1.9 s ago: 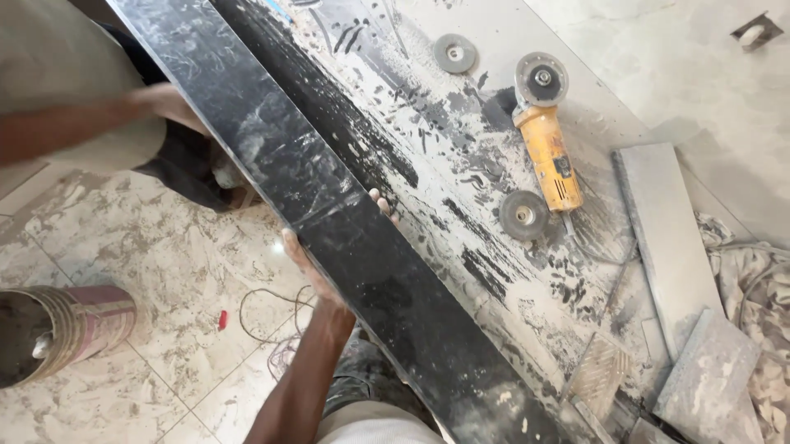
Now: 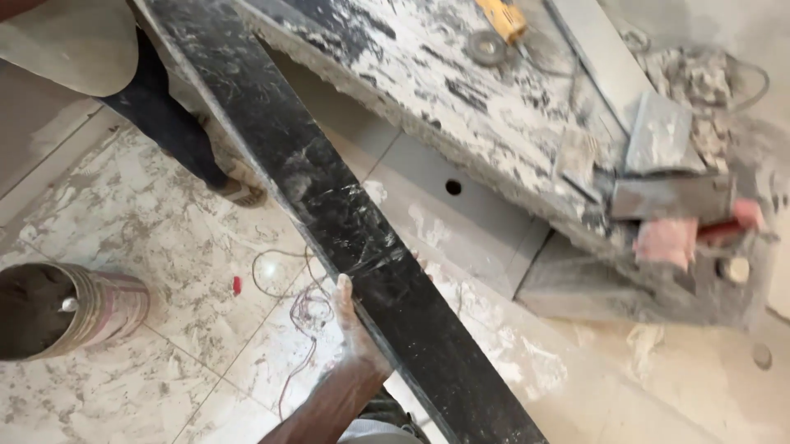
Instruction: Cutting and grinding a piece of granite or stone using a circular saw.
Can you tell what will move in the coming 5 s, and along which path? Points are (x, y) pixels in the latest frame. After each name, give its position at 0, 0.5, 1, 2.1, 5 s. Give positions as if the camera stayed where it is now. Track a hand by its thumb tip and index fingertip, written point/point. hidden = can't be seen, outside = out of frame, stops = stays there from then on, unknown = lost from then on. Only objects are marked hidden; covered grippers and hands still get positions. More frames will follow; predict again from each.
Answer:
long black granite strip: (352, 241) (410, 352) (382, 393) (462, 427) (105, 179)
left hand: (335, 277)/(399, 253) (419, 429)/(457, 389) outside outside outside

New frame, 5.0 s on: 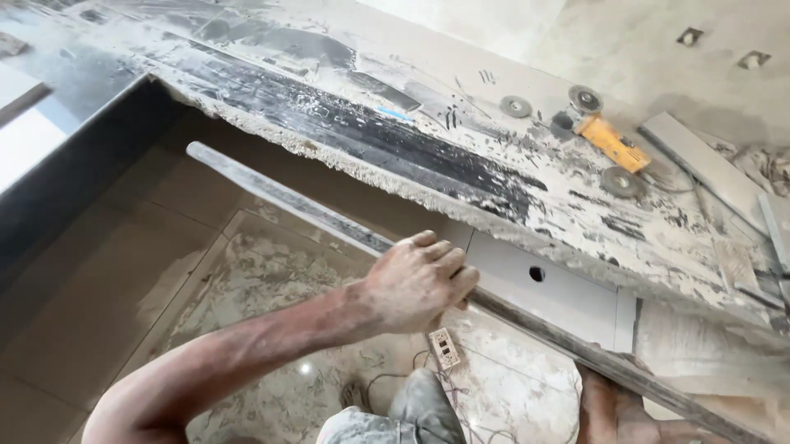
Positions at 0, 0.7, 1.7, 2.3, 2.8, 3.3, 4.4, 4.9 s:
long black granite strip: (475, 298) (452, 236) (482, 248) (428, 208) (422, 228) (424, 207) (492, 254) (519, 275)
left hand: (441, 306)/(455, 276) (431, 199)/(440, 190) (343, 156)/(349, 147) (361, 145)/(361, 140) stops
right hand: (649, 433)/(633, 415) (552, 324)/(544, 312) (490, 281)/(448, 264) (492, 272)/(450, 254) (484, 317)/(452, 302) (494, 268)/(448, 261) (479, 242)/(460, 247) (535, 265)/(537, 299)

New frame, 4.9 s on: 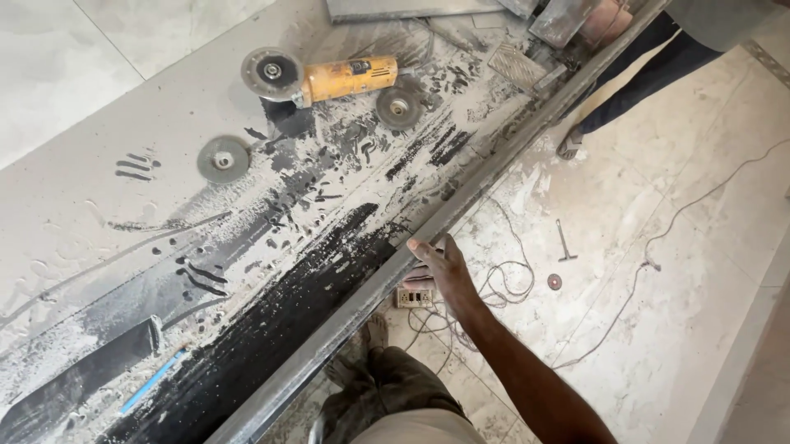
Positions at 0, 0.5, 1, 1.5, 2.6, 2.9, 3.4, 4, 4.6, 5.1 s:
long black granite strip: (413, 249) (424, 231) (459, 198) (548, 90) (601, 11) (609, 15) (605, 22) (600, 35) (608, 15) (613, 6)
red circular saw: (583, 20) (583, 20) (583, 20) (583, 20) (583, 20) outside (555, 10) outside stops
right hand: (415, 241)/(440, 231) (402, 237)/(429, 227) (497, 169)/(518, 133) (526, 124)/(522, 116) outside outside outside outside outside outside

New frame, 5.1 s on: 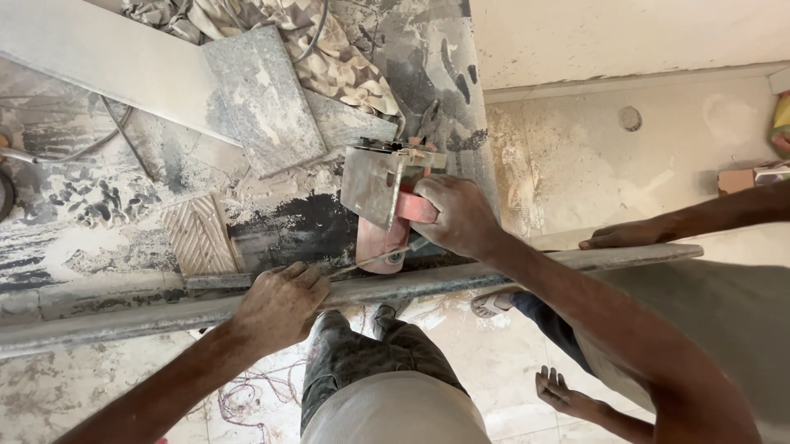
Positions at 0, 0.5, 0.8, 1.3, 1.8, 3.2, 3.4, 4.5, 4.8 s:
long black granite strip: (216, 313) (225, 313) (131, 61) stops
red circular saw: (389, 200) (448, 180) (482, 167) (496, 188) (491, 194) (497, 321) (510, 359) (234, 381) (167, 386)
left hand: (314, 307)/(312, 285) (324, 307)/(314, 287) (419, 262)/(397, 214) (492, 188)/(506, 152) (523, 204)/(509, 160) (481, 245)/(510, 234) (470, 224)/(504, 196) outside outside
right hand: (408, 219)/(409, 189) (470, 200)/(480, 172) (503, 189)/(516, 156) (510, 195)/(523, 167) (599, 253)/(628, 232) (495, 320)/(508, 302) (499, 368)/(513, 342) unknown

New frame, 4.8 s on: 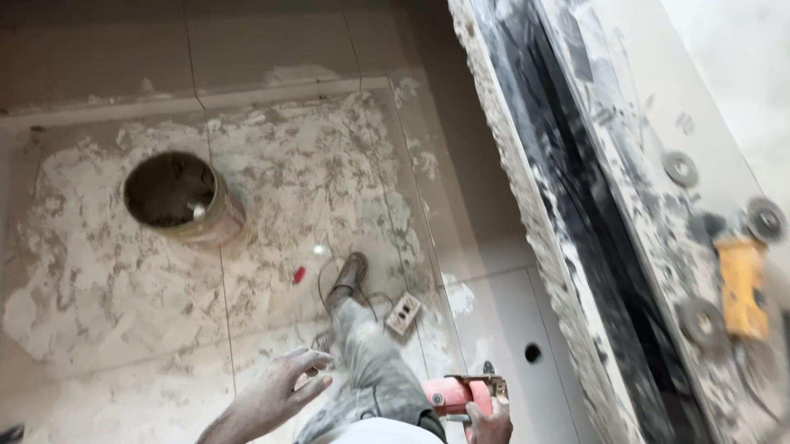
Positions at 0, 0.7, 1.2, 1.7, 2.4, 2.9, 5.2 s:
red circular saw: (469, 397) (429, 153) (413, 55) outside outside outside (283, 372)
left hand: (330, 379)/(331, 362) (403, 168)/(402, 164) (409, 70)/(414, 88) outside outside outside (413, 103)/(420, 101)
right hand: (470, 416)/(470, 404) (430, 191)/(438, 180) (406, 70)/(415, 68) (482, 55)/(476, 70) outside outside (265, 412)/(262, 401)

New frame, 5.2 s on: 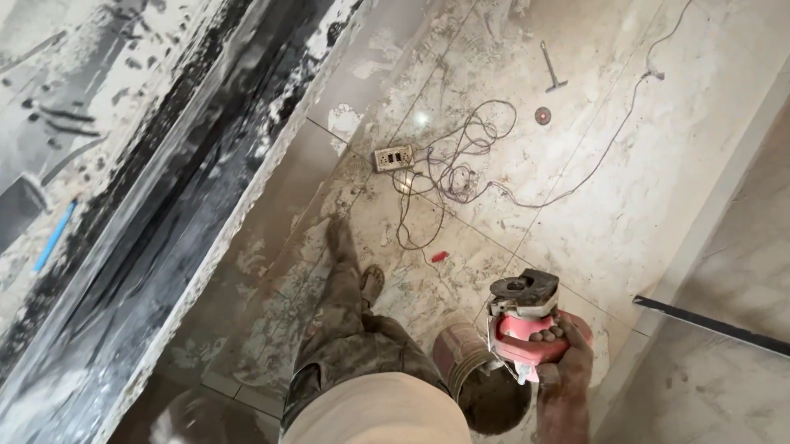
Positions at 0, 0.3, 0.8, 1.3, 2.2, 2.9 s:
red circular saw: (528, 321) (537, 270) (520, 232) (483, 206) (466, 191) (468, 214)
left hand: (217, 385)/(208, 378) (315, 266)/(314, 261) (368, 190)/(364, 195) (387, 166)/(376, 168) (388, 161)/(385, 157) (340, 240)/(334, 239)
right hand: (564, 318)/(559, 328) (573, 273)/(563, 276) (547, 233)/(539, 234) (507, 209)/(501, 210) (487, 195)/(481, 194) (491, 216)/(485, 216)

